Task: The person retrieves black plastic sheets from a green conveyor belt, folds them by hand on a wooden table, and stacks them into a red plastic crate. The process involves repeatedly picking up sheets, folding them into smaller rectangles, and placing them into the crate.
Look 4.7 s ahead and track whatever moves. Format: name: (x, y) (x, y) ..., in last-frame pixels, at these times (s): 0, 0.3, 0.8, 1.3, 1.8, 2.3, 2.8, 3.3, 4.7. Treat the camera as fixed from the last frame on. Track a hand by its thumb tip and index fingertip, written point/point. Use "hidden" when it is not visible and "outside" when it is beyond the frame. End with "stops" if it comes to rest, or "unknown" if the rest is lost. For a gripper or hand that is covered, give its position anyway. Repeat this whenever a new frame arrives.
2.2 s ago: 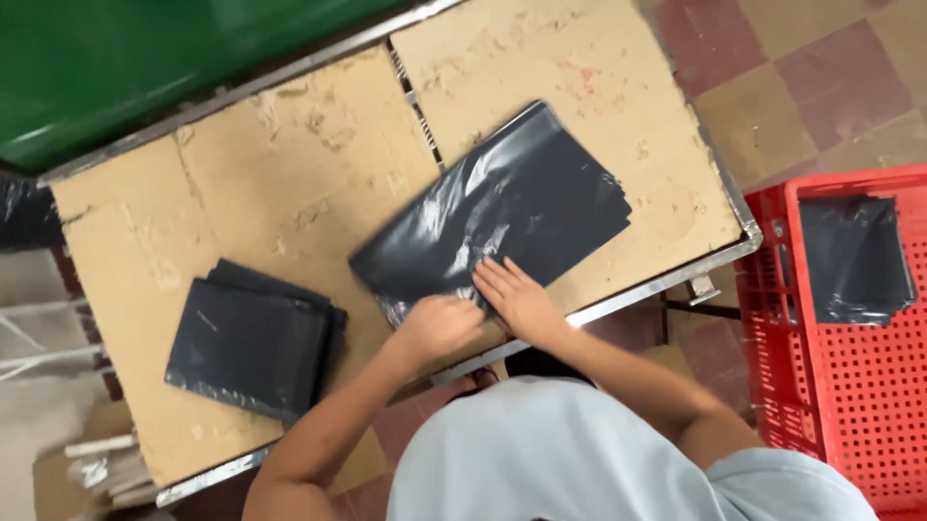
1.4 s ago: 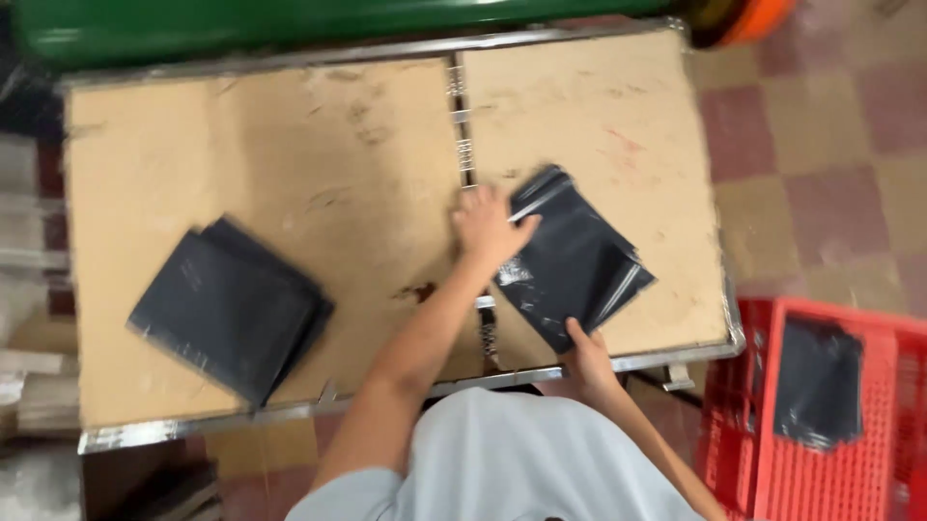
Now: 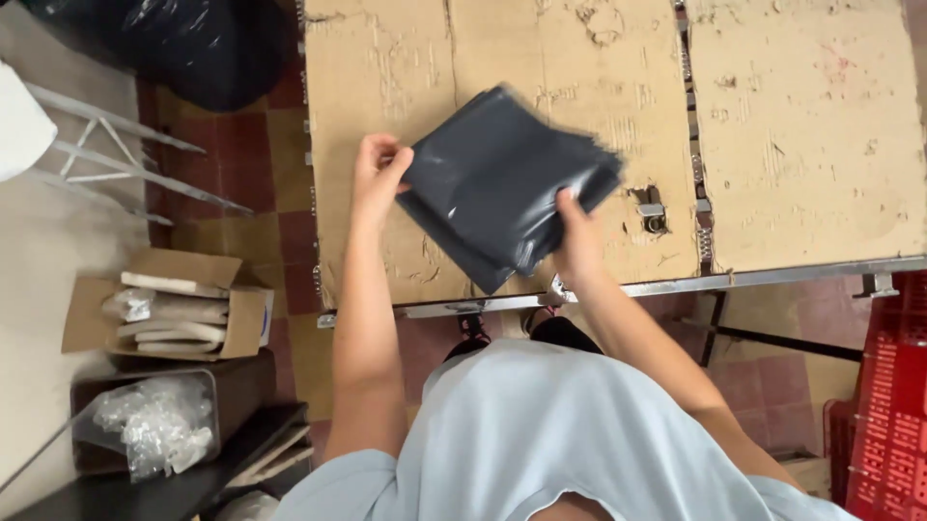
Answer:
black plastic sheet: (507, 181) (492, 185) (617, 229) outside outside outside outside outside hidden
black plastic sheet: (485, 217) (486, 197) (540, 225) outside outside outside hidden hidden hidden
left hand: (402, 149)/(398, 141) (404, 167)/(400, 162) (544, 157)/(538, 131) outside outside outside outside (670, 300)/(659, 296) (508, 113)/(496, 109)
right hand: (554, 182)/(561, 189) (528, 217)/(547, 213) (593, 193)/(618, 134) outside outside outside outside (804, 241)/(804, 236) (690, 107)/(722, 80)

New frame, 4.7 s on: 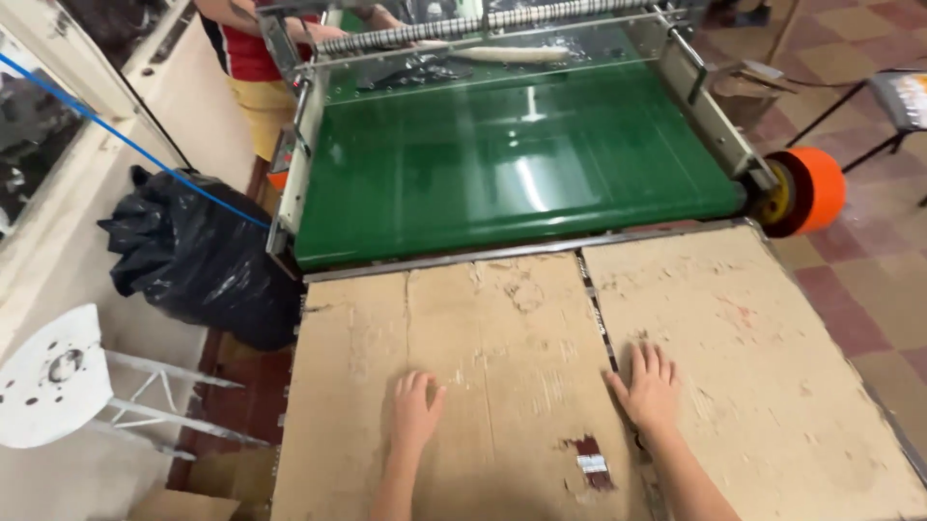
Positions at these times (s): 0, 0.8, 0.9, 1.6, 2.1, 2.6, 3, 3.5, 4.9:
black plastic sheet: hidden hidden hidden hidden (428, 140) (420, 210) (404, 382) (419, 468) (422, 361)
black plastic sheet: hidden hidden hidden hidden (598, 133) (629, 199) (682, 312) stops
left hand: (440, 388)/(434, 382) (445, 389)/(430, 374) (445, 389)/(430, 373) (418, 271)/(420, 279) (401, 248)/(416, 254) (404, 269)/(399, 286) (398, 511)/(393, 490) outside (332, 347)/(329, 359)
right hand: (606, 372)/(632, 346) (607, 371)/(625, 343) (608, 371)/(624, 344) (605, 278)/(610, 278) (604, 232)/(598, 238) (628, 253)/(629, 259) (563, 414)/(530, 414) (529, 505)/(540, 483) (485, 298)/(499, 291)

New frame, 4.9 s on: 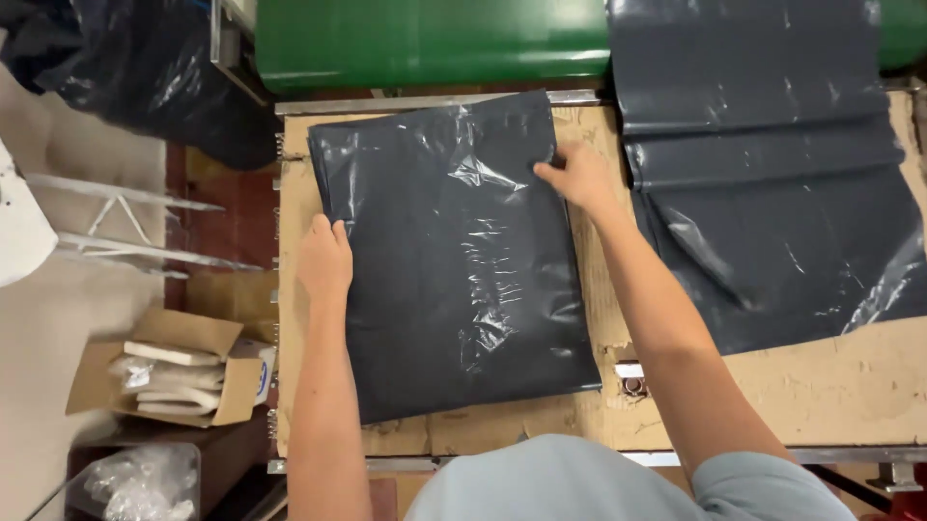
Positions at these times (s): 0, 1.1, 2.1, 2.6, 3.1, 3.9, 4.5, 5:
black plastic sheet: (456, 258) (446, 342) (450, 348) (473, 384) (462, 374) (445, 355) stops
black plastic sheet: (768, 181) (768, 181) (768, 181) (768, 181) (726, 158) (699, 145) (723, 380) (651, 278)
left hand: (335, 221)/(332, 236) (325, 273)/(334, 265) (398, 424)/(381, 374) (405, 356)/(421, 358) unknown
right hand: (537, 169)/(556, 159) (556, 383)/(548, 367) (478, 392)/(501, 340) (497, 446)/(486, 439) (736, 390)/(733, 380) (743, 318)/(733, 304) outside (846, 253)/(866, 251)

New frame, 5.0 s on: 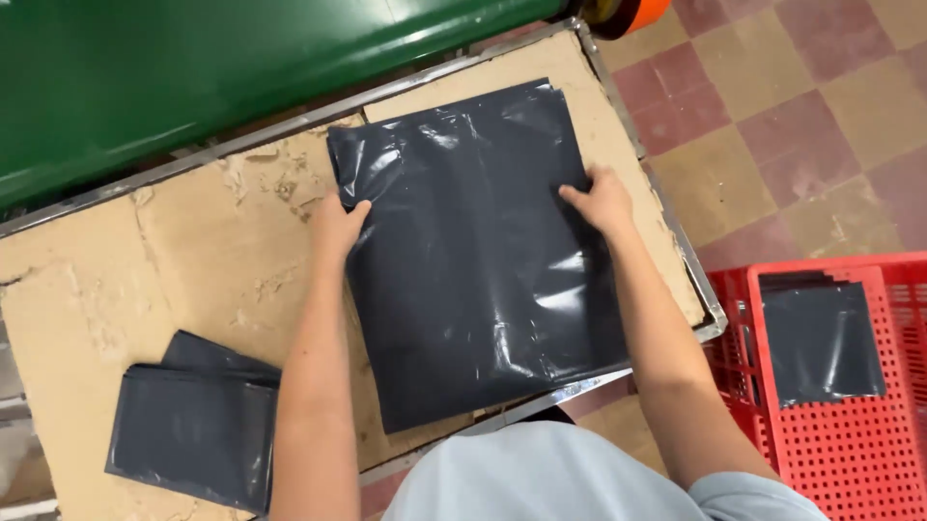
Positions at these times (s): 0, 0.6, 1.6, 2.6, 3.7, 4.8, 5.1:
black plastic sheet: (198, 424) (198, 424) (198, 424) (198, 424) (218, 410) (169, 439) (193, 432)
black plastic sheet: (478, 253) (475, 254) (476, 269) (490, 303) (465, 327) (102, 475) (153, 456)
left hand: (368, 196)/(341, 190) (351, 204)/(321, 180) (369, 332)/(388, 326) (492, 361)/(481, 360) (119, 409)/(95, 407) (104, 418)/(58, 407) (154, 375)/(135, 361)
right hand: (559, 188)/(581, 179) (540, 161)/(554, 101) (607, 254)/(586, 256) (501, 391)/(499, 381) (539, 288)/(538, 282) outside outside/(158, 519)

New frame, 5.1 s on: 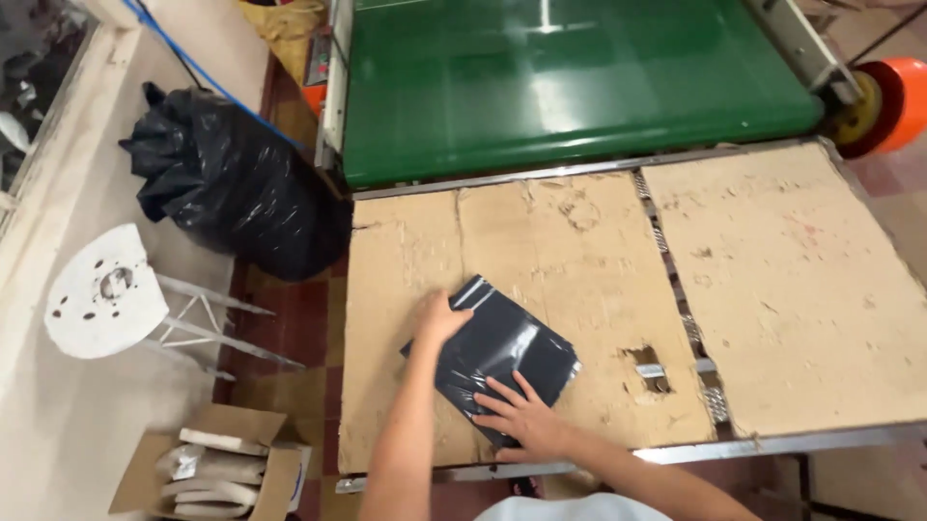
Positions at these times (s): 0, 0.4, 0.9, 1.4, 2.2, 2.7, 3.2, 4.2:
black plastic sheet: (495, 362) (664, 370) outside outside hidden hidden hidden hidden
black plastic sheet: (495, 356) (621, 360) outside outside hidden hidden hidden hidden
left hand: (470, 312)/(450, 301) (608, 335)/(608, 304) outside outside outside/(787, 479) (581, 490)/(576, 468) (558, 378)/(555, 368) (539, 316)/(505, 291)
right hand: (491, 450)/(473, 415) (634, 352)/(643, 314) outside outside unknown

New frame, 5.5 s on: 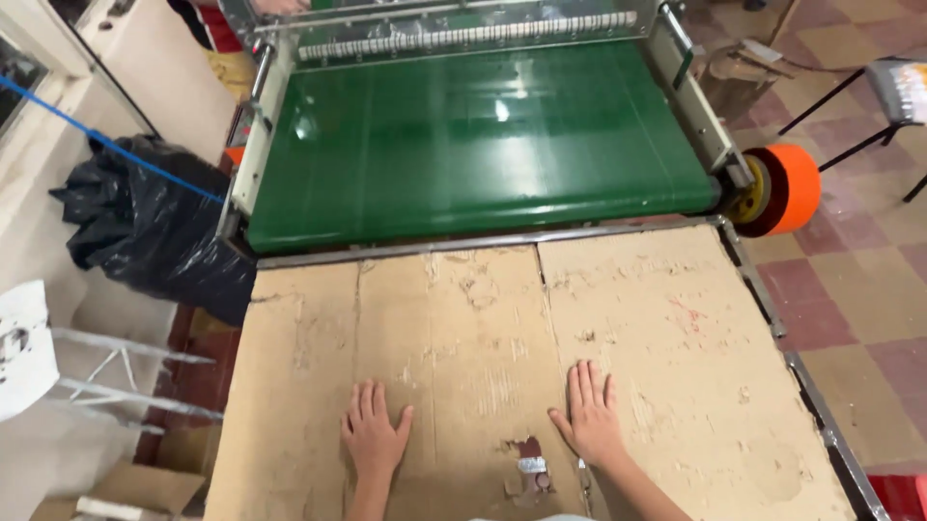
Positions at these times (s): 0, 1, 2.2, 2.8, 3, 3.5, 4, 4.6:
black plastic sheet: hidden (388, 83) (311, 444) (341, 483) (333, 495) outside (330, 454) (370, 367)
left hand: (409, 409)/(379, 386) (382, 248)/(396, 259) outside outside outside outside (203, 447)/(204, 435) (286, 339)/(275, 341)
right hand: (548, 410)/(573, 366) (592, 259)/(587, 263) (520, 460)/(497, 461) (474, 508)/(476, 486) outside/(471, 487) outside (476, 438)/(473, 432) (446, 288)/(454, 263)

